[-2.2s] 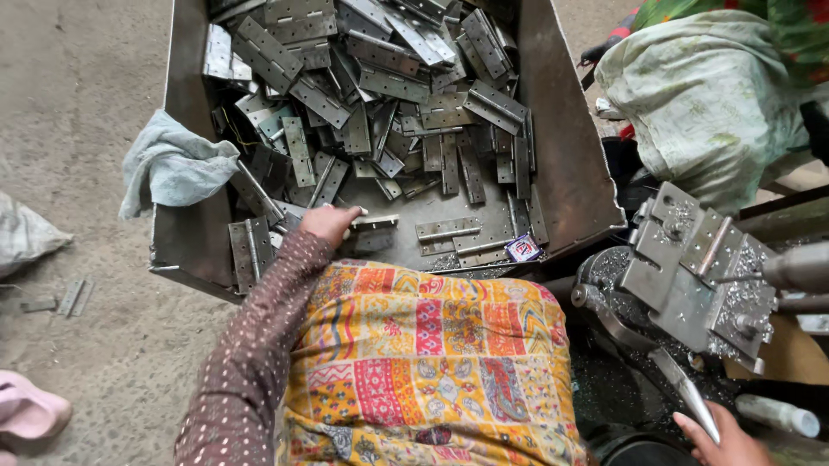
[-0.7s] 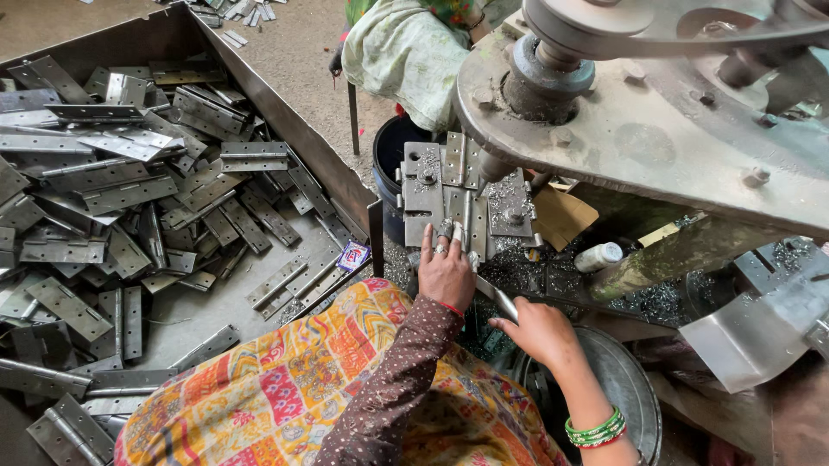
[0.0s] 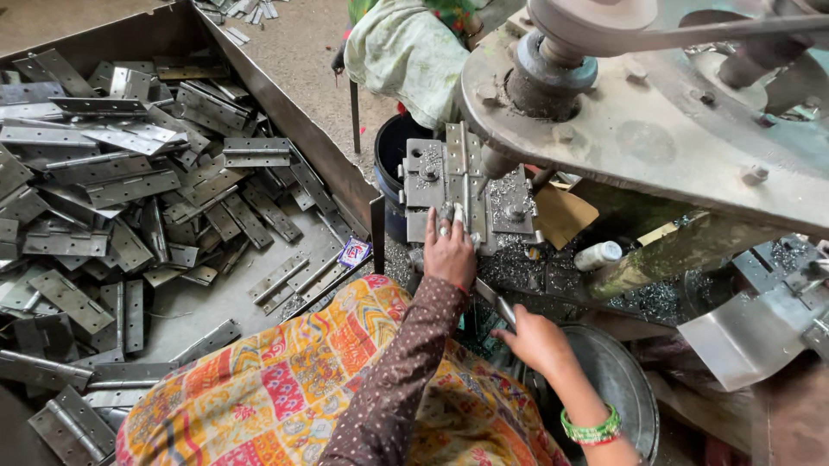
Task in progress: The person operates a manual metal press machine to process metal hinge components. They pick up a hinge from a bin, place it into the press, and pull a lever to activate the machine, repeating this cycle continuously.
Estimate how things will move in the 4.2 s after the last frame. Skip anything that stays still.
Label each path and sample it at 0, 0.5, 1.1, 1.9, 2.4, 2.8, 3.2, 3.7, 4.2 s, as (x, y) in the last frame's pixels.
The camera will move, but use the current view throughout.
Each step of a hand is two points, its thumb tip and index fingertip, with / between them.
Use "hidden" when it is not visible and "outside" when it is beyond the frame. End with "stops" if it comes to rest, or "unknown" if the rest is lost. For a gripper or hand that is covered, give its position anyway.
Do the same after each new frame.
steel butt hinge: (465, 205) (462, 203) (467, 187) (469, 226) (488, 241) (447, 217) (472, 226) (467, 219) (465, 200)
metal press lever: (497, 303) (494, 310) (494, 318) (502, 309) (503, 314) (503, 312) (506, 314) (489, 329) (490, 327)
left hand: (464, 242)/(459, 232) (460, 239)/(457, 234) (463, 230)/(463, 230) (472, 273)/(467, 266) (466, 252)/(466, 245) (437, 245)/(431, 211) (489, 261)/(466, 239) (466, 261)/(459, 246) (462, 239)/(457, 227)
right hand: (496, 336)/(518, 326) (494, 340)/(518, 329) (490, 345)/(514, 341) (517, 303)/(534, 287) (530, 301)/(553, 286) (522, 306)/(540, 291) (519, 306)/(532, 295) (485, 353)/(506, 341) (486, 350)/(502, 348)

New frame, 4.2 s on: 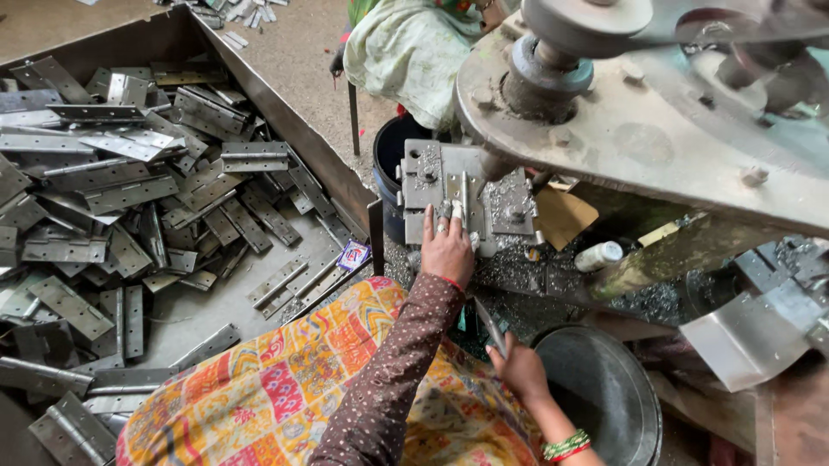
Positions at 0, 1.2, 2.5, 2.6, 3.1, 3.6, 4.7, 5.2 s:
steel butt hinge: (464, 201) (458, 176) (455, 174) (455, 174) (455, 174) (455, 174) (456, 151) hidden
steel butt hinge: (209, 347) (209, 347) (214, 314) (215, 311) (224, 285) (428, 220) (454, 204) (457, 193)
metal press lever: (491, 328) (487, 332) (496, 303) (496, 303) (489, 309) (486, 307) (493, 312) (493, 308)
left hand: (462, 240)/(456, 228) (458, 226)/(457, 217) (222, 312)/(220, 308) (219, 311)/(216, 304) (230, 306)/(215, 282) (449, 249)/(423, 229) (457, 240)/(451, 221) (455, 241)/(459, 230)
right hand: (488, 351)/(504, 349) (487, 356)/(505, 346) (505, 319)/(519, 303) (504, 318)/(518, 304) (495, 322)/(507, 311) (483, 332)/(502, 310) (493, 339)/(512, 334) (492, 340)/(513, 338)

